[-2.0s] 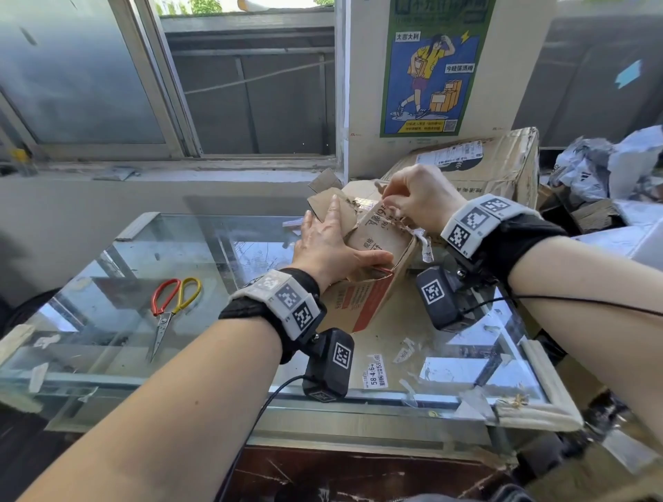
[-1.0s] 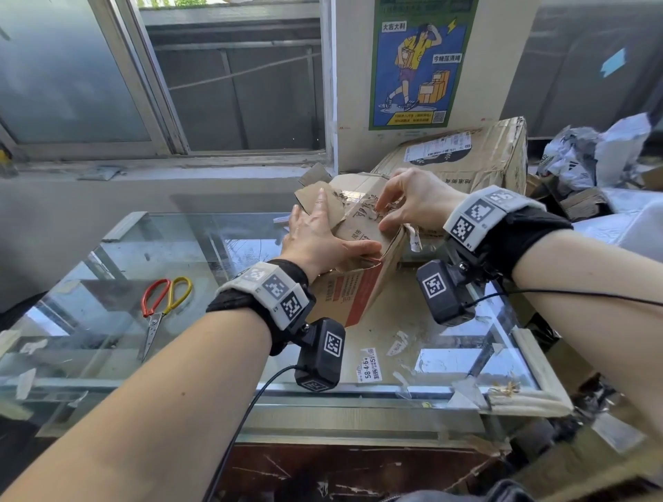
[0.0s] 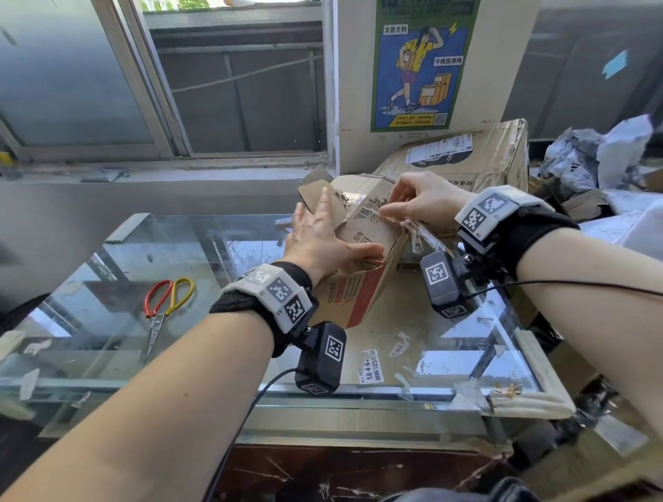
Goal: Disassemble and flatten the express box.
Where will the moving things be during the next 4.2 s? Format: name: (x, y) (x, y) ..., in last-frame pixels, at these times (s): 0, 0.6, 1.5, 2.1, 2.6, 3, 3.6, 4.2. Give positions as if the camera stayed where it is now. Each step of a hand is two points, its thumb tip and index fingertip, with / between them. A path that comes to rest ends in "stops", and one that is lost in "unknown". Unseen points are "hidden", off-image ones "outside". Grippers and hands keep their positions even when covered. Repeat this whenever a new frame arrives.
cardboard box with red stripe: (360, 254) (363, 255) (371, 250) (372, 253) (370, 253) (376, 253) (378, 251) (381, 251)
left hand: (383, 246)/(319, 187) (388, 251)/(327, 186) (395, 256)/(343, 181) (396, 253)/(345, 181) (392, 254)/(344, 177) (399, 262)/(352, 181) (402, 263)/(356, 181) (406, 266)/(361, 180)
right hand: (379, 211)/(389, 205) (373, 209)/(383, 209) (375, 214)/(387, 201) (385, 201)/(387, 199) (364, 218)/(371, 203) (378, 209)/(384, 204) (381, 205)/(387, 197) (383, 212)/(392, 207)

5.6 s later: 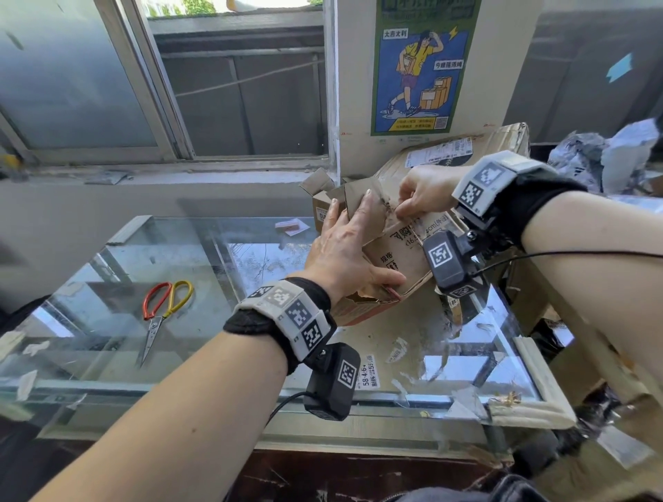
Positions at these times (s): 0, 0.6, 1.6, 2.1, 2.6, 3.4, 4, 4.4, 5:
cardboard box with red stripe: (385, 257) (381, 253) (378, 253) (364, 247) (365, 247) (370, 247) stops
strip of packing tape: (420, 227) (418, 222) (412, 217) (409, 220) (411, 226) (408, 238) (401, 234) stops
left hand: (407, 277)/(365, 187) (401, 270)/(358, 185) (399, 269)/(357, 182) (384, 255)/(335, 185) (373, 239)/(376, 184) (389, 234)/(368, 198) (388, 230)/(384, 193) (426, 230)/(404, 222) (400, 212)/(396, 213)
right hand: (392, 212)/(401, 212) (396, 206)/(403, 215) (396, 202)/(402, 210) (393, 196)/(388, 199) (386, 170)/(394, 192) (408, 205)/(407, 210) (413, 227)/(411, 233) (412, 231)/(404, 232) (414, 214)/(415, 218)

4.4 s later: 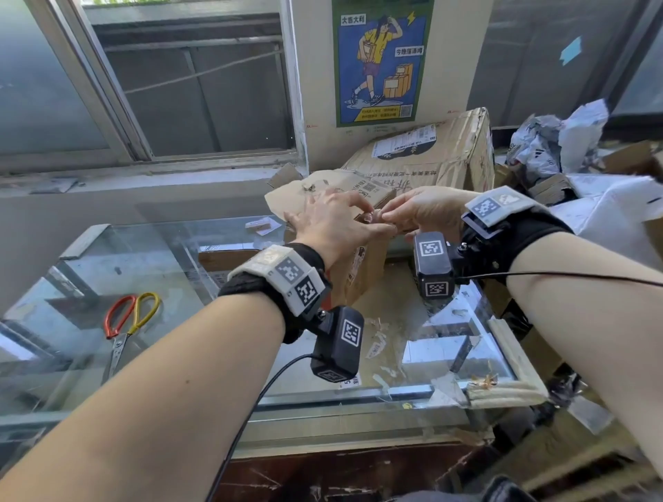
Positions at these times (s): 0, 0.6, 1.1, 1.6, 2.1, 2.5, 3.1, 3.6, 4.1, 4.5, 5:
left hand: (395, 224)/(374, 216) (369, 206)/(365, 207) (372, 207)/(366, 211) (369, 200)/(363, 211) (351, 192)/(358, 202) (354, 206)/(341, 191) (356, 213)/(355, 209) (356, 212)/(348, 206) (348, 210)/(345, 205) stops
right hand: (382, 225)/(374, 227) (383, 208)/(384, 211) (362, 222)/(380, 205) (377, 222)/(373, 206) (356, 220)/(355, 192) (369, 207)/(371, 202) (362, 215)/(373, 197) (374, 218)/(372, 220) (362, 219)/(361, 227) (358, 222)/(357, 226) (354, 233)/(353, 241)

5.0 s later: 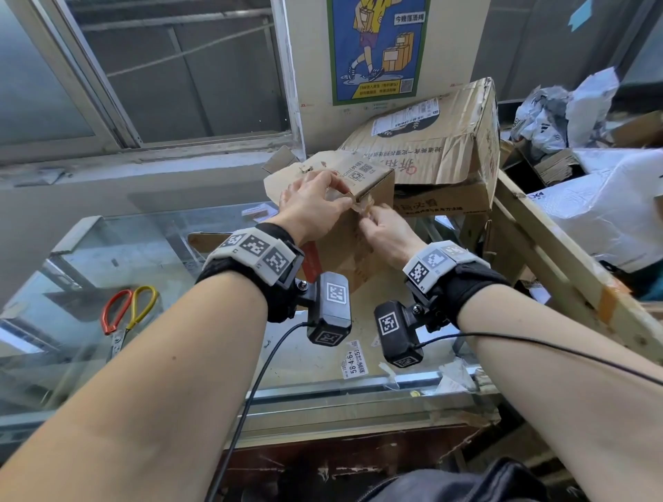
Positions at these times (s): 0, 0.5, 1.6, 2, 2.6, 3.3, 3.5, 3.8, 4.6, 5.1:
strip of packing tape: (364, 207) (357, 241) (373, 236) (372, 242) (376, 251) (367, 246) (370, 247) (370, 247) stops
left hand: (348, 195)/(347, 189) (345, 195)/(346, 188) (345, 198)/(344, 191) (346, 201)/(345, 193) (343, 202)/(343, 197) (359, 211)/(330, 172) (357, 207)/(332, 171) (354, 204)/(332, 170) stops
right hand: (356, 218)/(355, 227) (348, 219)/(350, 259) (344, 218)/(345, 227) (352, 215)/(343, 227) (361, 227)/(356, 238) (353, 229)/(353, 238) (358, 232)/(356, 238) (354, 230)/(355, 243) (357, 225)/(349, 233) (353, 230)/(351, 242)

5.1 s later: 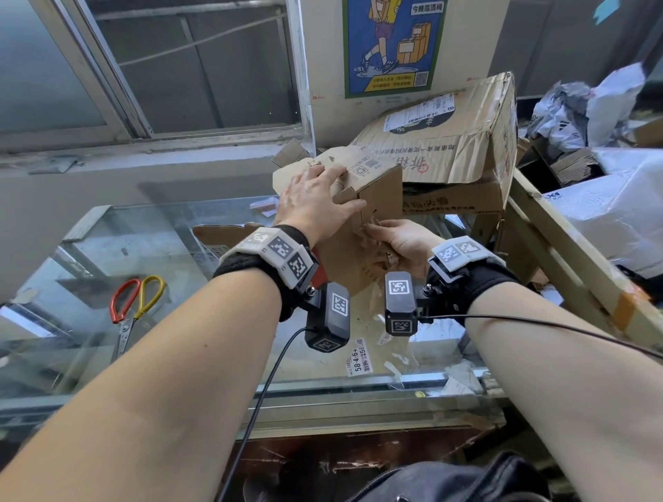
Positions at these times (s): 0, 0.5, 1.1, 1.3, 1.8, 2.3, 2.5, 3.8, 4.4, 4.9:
cardboard box with red stripe: (347, 224) (347, 223) (347, 224) (348, 225) (346, 225) (348, 224) (342, 226) (356, 316) (347, 325) (352, 324)
strip of packing tape: (381, 249) (386, 253) (388, 256) (384, 257) (380, 262) (379, 267) (380, 262) (371, 262) (357, 270) (363, 269)
left hand: (364, 197)/(343, 163) (363, 197)/(344, 165) (361, 196)/(341, 165) (361, 196)/(341, 164) (361, 198)/(341, 166) (362, 198)/(341, 165) (359, 196)/(336, 163) (359, 305)/(349, 239) (339, 325)/(335, 259) (338, 326)/(331, 270)
right hand: (362, 226)/(359, 238) (368, 234)/(364, 239) (370, 239)/(366, 249) (370, 244)/(376, 256) (368, 244)/(374, 245) (365, 241)/(373, 250) (368, 239)/(366, 252) (358, 242)/(360, 259) (344, 251)/(347, 267) (361, 252)/(360, 265)

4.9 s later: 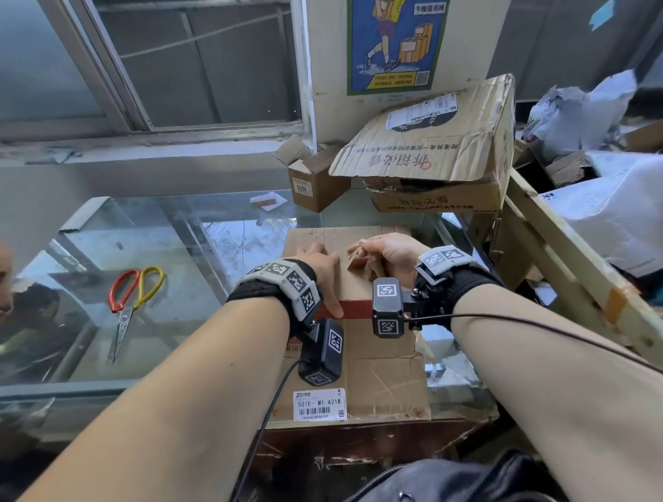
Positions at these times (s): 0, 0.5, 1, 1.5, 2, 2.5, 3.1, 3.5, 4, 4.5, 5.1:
strip of packing tape: (364, 261) (365, 258) (370, 256) (373, 256) (383, 255) (385, 256) (391, 252) (389, 259) (384, 266) (385, 260) (394, 257)
left hand: (339, 317)/(332, 263) (338, 316)/(342, 256) (338, 316)/(342, 257) (338, 316)/(342, 257) (338, 316)/(343, 258) (338, 315)/(343, 257) (339, 318)/(341, 260) (339, 318)/(342, 260) (338, 317)/(342, 260) (339, 317)/(342, 259) (361, 310)/(351, 251)
right hand: (362, 245)/(361, 256) (368, 238)/(371, 250) (376, 234)/(378, 246) (381, 231)/(381, 242) (392, 229)/(390, 241) (394, 235)/(394, 239) (401, 217)/(402, 234) (414, 240)/(389, 219) (379, 269)/(398, 255) (387, 256)/(396, 254) (400, 250)/(402, 251)

